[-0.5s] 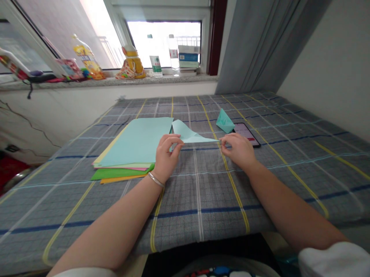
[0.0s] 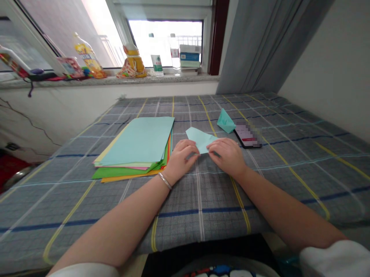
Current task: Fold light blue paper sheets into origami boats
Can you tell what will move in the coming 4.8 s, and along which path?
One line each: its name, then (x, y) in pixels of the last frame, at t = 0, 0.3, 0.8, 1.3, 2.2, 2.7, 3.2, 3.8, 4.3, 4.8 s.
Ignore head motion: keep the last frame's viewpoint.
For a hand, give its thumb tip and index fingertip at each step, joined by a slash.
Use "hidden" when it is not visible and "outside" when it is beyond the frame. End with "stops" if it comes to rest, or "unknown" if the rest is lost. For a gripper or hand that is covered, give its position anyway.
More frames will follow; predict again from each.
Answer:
light blue folded paper sheet: (202, 141) (201, 144) (202, 146) (200, 148) (200, 148) (199, 147) (195, 138) (196, 147) stops
left hand: (200, 154)/(199, 155) (203, 158)/(201, 158) (202, 160)/(198, 161) (200, 162)/(194, 162) (200, 164)/(192, 161) (195, 157)/(189, 158) (186, 150)/(182, 152) (190, 161)/(190, 161) (194, 165)/(194, 149) (196, 164)/(194, 147)
right hand: (209, 151)/(209, 154) (206, 155)/(206, 157) (206, 157)/(205, 160) (206, 157)/(206, 159) (207, 157)/(207, 159) (214, 153)/(213, 156) (222, 148)/(221, 150) (209, 163)/(203, 149) (206, 163)/(200, 154) (206, 158)/(203, 156)

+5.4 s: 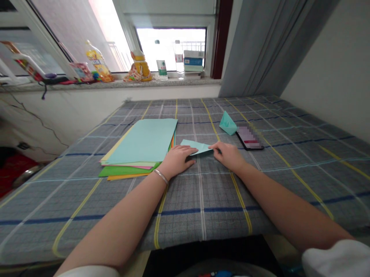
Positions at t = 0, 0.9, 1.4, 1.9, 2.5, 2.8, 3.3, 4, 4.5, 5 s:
light blue folded paper sheet: (198, 148) (203, 157) stops
left hand: (195, 161)/(197, 152) (184, 153)/(187, 149) (188, 157)/(191, 152) (203, 167)/(204, 153) (202, 174)/(204, 157) (203, 171)/(203, 158) (202, 165)/(204, 162) (199, 164)/(200, 163) (196, 160)/(199, 161) unknown
right hand: (215, 150)/(212, 149) (218, 151)/(215, 149) (220, 153)/(215, 151) (211, 164)/(206, 158) (212, 172)/(206, 162) (212, 165)/(211, 167) (211, 166)/(212, 168) (211, 161)/(212, 164) (212, 163)/(213, 165) (208, 170)/(206, 163)

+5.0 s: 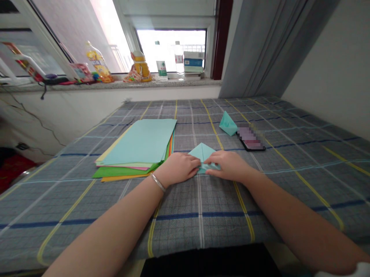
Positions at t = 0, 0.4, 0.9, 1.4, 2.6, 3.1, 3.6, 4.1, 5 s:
right hand: (207, 172)/(205, 164) (213, 166)/(213, 168) (215, 156)/(215, 157) (213, 153)/(214, 153) (211, 158)/(213, 158) (211, 154)/(215, 154) stops

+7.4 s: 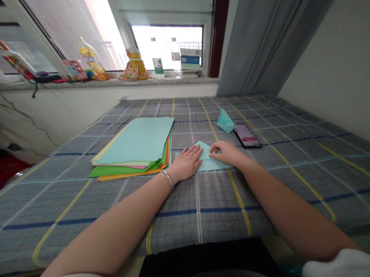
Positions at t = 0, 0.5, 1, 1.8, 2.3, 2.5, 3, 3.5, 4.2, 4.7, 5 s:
right hand: (210, 156)/(212, 154) (217, 145)/(213, 145) (205, 162)/(202, 165) (222, 159)/(219, 161) unknown

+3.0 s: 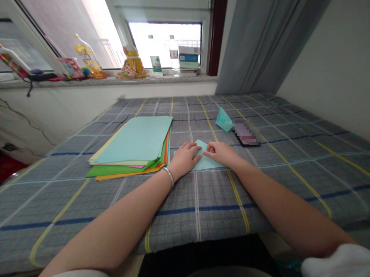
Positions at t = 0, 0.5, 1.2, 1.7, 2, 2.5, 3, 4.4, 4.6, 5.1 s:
light blue folded paper sheet: (203, 158) (200, 156) (199, 156) (200, 156) (200, 156) (201, 156) (207, 147) (208, 137) (207, 140) (203, 141)
left hand: (201, 156)/(201, 148) (193, 158)/(192, 143) (176, 161)/(177, 145) (173, 160)/(177, 146) (172, 160)/(178, 147) (185, 151)/(186, 141) (196, 156)/(200, 145) (201, 162)/(208, 148) (195, 153)/(204, 146) (181, 147)/(193, 140)
right hand: (204, 154)/(208, 153) (205, 157)/(211, 153) (216, 157)/(219, 154) (227, 156)/(228, 152) (231, 155)/(228, 152) (216, 147)/(217, 149) (218, 140)/(218, 142) (211, 144)/(209, 143) (210, 144)/(205, 146) (222, 144)/(221, 135)

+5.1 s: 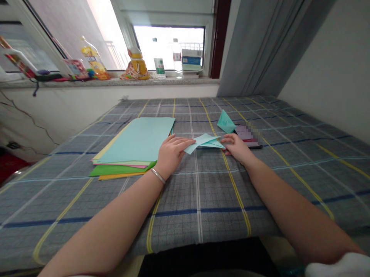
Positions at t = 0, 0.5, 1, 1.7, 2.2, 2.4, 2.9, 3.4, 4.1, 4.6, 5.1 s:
light blue folded paper sheet: (205, 142) (206, 136) (205, 152) (204, 157) (204, 157) (204, 157) (204, 152) (204, 151) (206, 150) stops
left hand: (183, 148)/(196, 141) (184, 140)/(187, 142) (185, 148)/(183, 153) (198, 161)/(202, 151) (203, 173)/(205, 154) (203, 172)/(205, 154) (199, 160)/(196, 162) (193, 152)/(189, 153) (205, 166)/(211, 155) (207, 173)/(211, 155) unknown
right hand: (224, 146)/(223, 137) (221, 139)/(220, 139) (222, 145)/(224, 152) (209, 157)/(202, 149) (207, 168)/(203, 150) (211, 174)/(204, 153) (217, 159)/(213, 157) (217, 150)/(218, 151) (215, 151)/(217, 150) (228, 153)/(231, 153) (229, 155)/(232, 155)

